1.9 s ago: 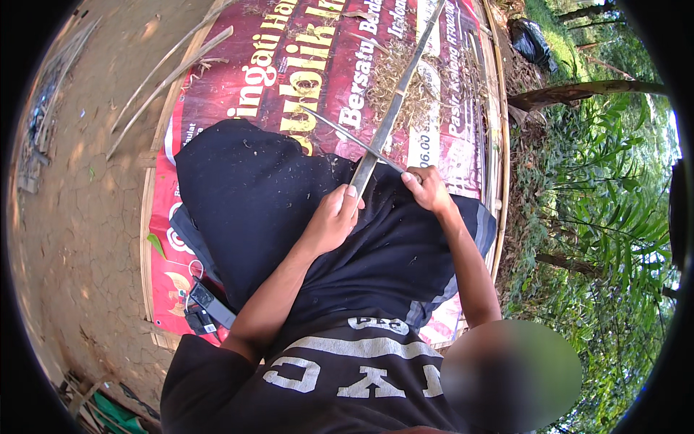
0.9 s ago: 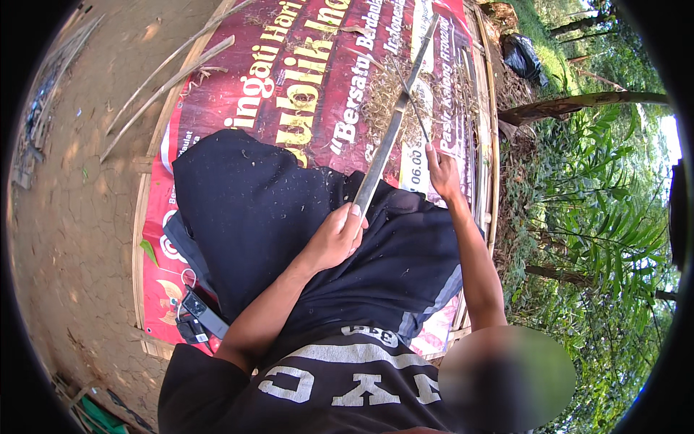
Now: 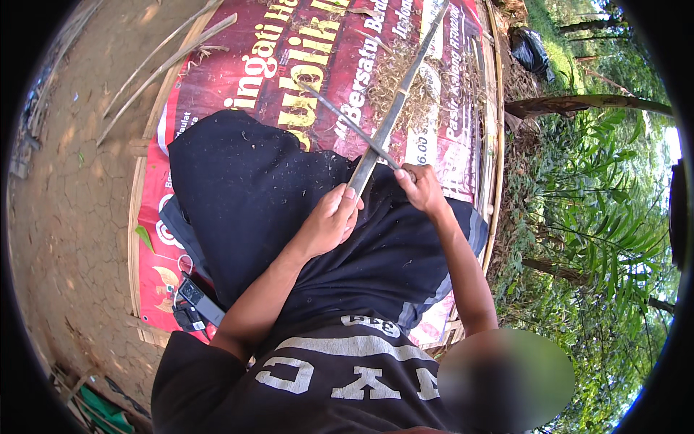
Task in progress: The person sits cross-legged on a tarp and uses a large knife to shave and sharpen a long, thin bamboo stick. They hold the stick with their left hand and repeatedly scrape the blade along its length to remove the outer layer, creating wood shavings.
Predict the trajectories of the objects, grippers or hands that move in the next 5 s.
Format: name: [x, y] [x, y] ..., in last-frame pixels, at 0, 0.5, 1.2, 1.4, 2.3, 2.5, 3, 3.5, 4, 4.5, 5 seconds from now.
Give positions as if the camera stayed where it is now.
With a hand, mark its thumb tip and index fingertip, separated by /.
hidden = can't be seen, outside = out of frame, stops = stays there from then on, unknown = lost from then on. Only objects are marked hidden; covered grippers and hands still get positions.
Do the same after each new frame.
large knife: [361, 133] [360, 133] [346, 130] [350, 149] [398, 119] [362, 123] [325, 159] [318, 170] [334, 163] [374, 120] [332, 150]
left hand: [354, 189]/[360, 208] [351, 188]/[355, 207] [350, 179]/[356, 198] [355, 189]/[361, 207] [358, 188]/[363, 208] [358, 190]/[361, 208] [352, 185]/[356, 204] [349, 184]/[355, 203] [351, 186]/[357, 204] [367, 199]/[370, 200] [351, 196]/[344, 196]
right hand: [391, 175]/[402, 180] [388, 171]/[398, 178] [384, 174]/[397, 181] [396, 170]/[409, 177] [412, 140]/[421, 156] [398, 153]/[407, 158] [382, 171]/[394, 171] [378, 180]/[395, 180] [388, 177]/[404, 178] [405, 154]/[417, 172] [373, 176]/[393, 179]

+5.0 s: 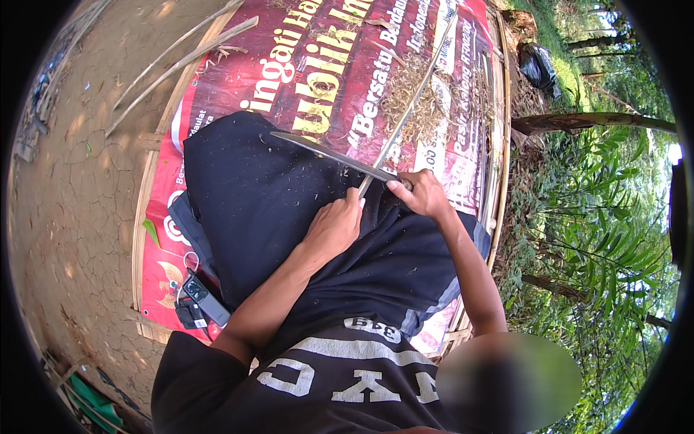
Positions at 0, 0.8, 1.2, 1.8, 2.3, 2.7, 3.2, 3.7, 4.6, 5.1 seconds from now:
large knife: [344, 158] [365, 133] [336, 166] [353, 166] [338, 168] [314, 189] [311, 190] [328, 177] [375, 140] [377, 132]
left hand: [362, 204]/[354, 204] [368, 203]/[360, 203] [351, 187]/[371, 202] [359, 198]/[374, 211] [364, 198]/[369, 215] [363, 195]/[364, 218] [365, 194]/[362, 216] [363, 191]/[366, 216] stops
right hand: [384, 186]/[402, 190] [400, 173]/[413, 183] [380, 198]/[402, 208] [390, 203]/[409, 218] [382, 206]/[402, 217] [373, 216]/[395, 216] [370, 216]/[393, 215] [381, 206]/[400, 212] [404, 183]/[416, 192] [407, 173]/[420, 182]

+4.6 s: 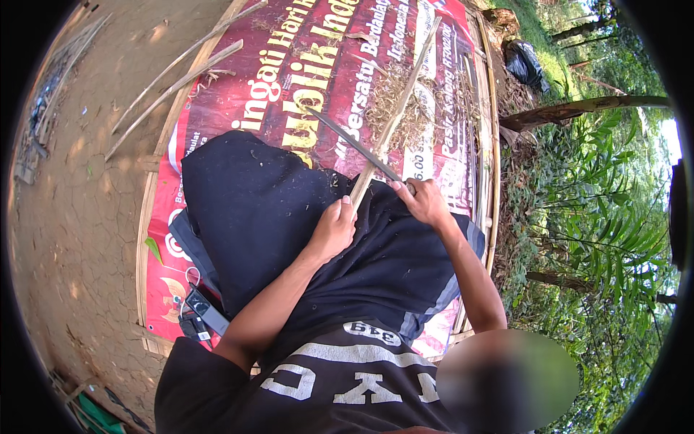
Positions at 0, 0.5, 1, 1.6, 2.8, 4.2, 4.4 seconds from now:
large knife: [361, 150] [362, 141] [357, 145] [439, 120] [375, 140] [437, 123] [437, 121]
long thin bamboo stick: [395, 119] [396, 117] [399, 116] [398, 112] [397, 120] [407, 116] [411, 121]
right hand: [393, 189]/[406, 197] [394, 179]/[410, 187] [392, 180]/[407, 184] [443, 153]/[434, 180] [402, 174]/[412, 183] [434, 147]/[416, 167] [434, 147]/[415, 167]

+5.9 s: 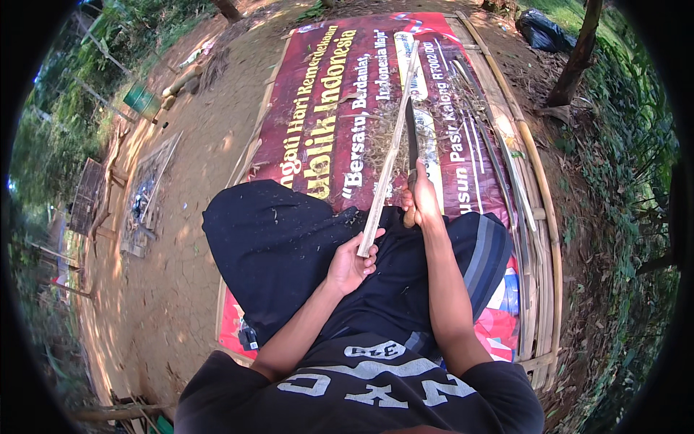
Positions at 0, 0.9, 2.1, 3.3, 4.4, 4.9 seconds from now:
large knife: [412, 152] [317, 190] [293, 217] [316, 202] [336, 203] [334, 222]
long thin bamboo stick: [394, 146] [355, 149] [343, 152] [329, 157] [346, 170] [344, 174]
left hand: [362, 233]/[382, 231] [318, 212]/[338, 229] [305, 215]/[321, 238] [301, 227]/[322, 238] [336, 234]/[354, 253] [335, 241]/[349, 258]
right hand: [422, 160]/[407, 185] [350, 211]/[368, 222] [338, 233]/[360, 232] [347, 220]/[366, 225] [367, 232]/[389, 239] [376, 235]/[398, 240]

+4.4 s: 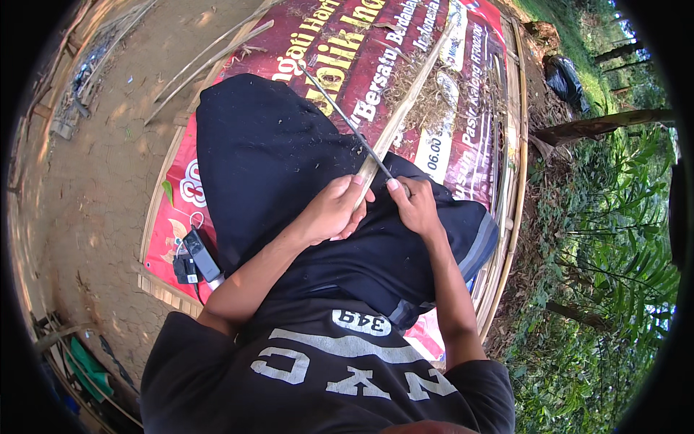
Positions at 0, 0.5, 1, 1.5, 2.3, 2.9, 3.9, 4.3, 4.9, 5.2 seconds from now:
large knife: [356, 131] [341, 151] [377, 137] [432, 113] [335, 157] [326, 167] [412, 123] [333, 163] [326, 149] [340, 137]
long thin bamboo stick: [404, 106] [404, 111] [405, 118] [411, 110] [405, 106] [409, 114] [414, 118] [412, 114] [410, 108] [408, 107]
left hand: [361, 173]/[368, 200] [359, 181]/[366, 206] [354, 185]/[362, 209] [354, 190]/[363, 213] [358, 189]/[358, 203] [364, 202]/[364, 213] [363, 212]/[361, 219] [358, 201]/[353, 205] [354, 195]/[347, 200] [350, 195]/[341, 197]
right hand: [386, 181]/[398, 194] [393, 187]/[405, 198] [400, 176]/[413, 186] [439, 162]/[439, 152] [380, 197]/[399, 205] [380, 198]/[400, 208] [418, 169]/[427, 182] [380, 197]/[398, 204] [367, 198]/[388, 207] [377, 181]/[396, 194]

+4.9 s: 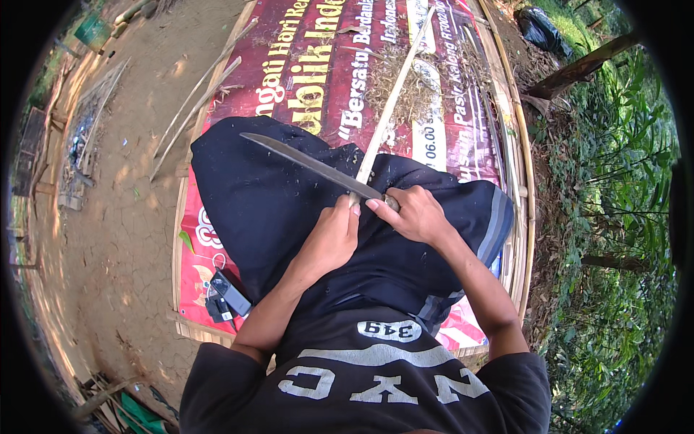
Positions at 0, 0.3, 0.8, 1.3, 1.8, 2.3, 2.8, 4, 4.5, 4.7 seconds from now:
large knife: [321, 169] [332, 154] [319, 183] [325, 180] [406, 119] [418, 113] [357, 117] [332, 138] [338, 134] [351, 113]
long thin bamboo stick: [389, 109] [387, 108] [398, 109] [400, 114] [396, 120] [394, 116] [394, 109] [412, 104] [411, 102] [412, 96]
left hand: [357, 207]/[352, 213] [354, 207]/[347, 211] [361, 212]/[356, 216] [361, 216]/[354, 216] [356, 222]/[348, 223] [346, 214]/[340, 218] [344, 174]/[363, 192] [358, 153]/[365, 169] [354, 156]/[362, 173] [352, 154]/[361, 172]
right hand: [371, 206]/[395, 209] [377, 187]/[400, 194] [378, 207]/[402, 209] [386, 193]/[409, 194] [421, 167]/[435, 162] [427, 148]/[436, 159] [394, 165]/[404, 193] [373, 173]/[389, 183] [377, 170]/[388, 175] [384, 163]/[394, 169]

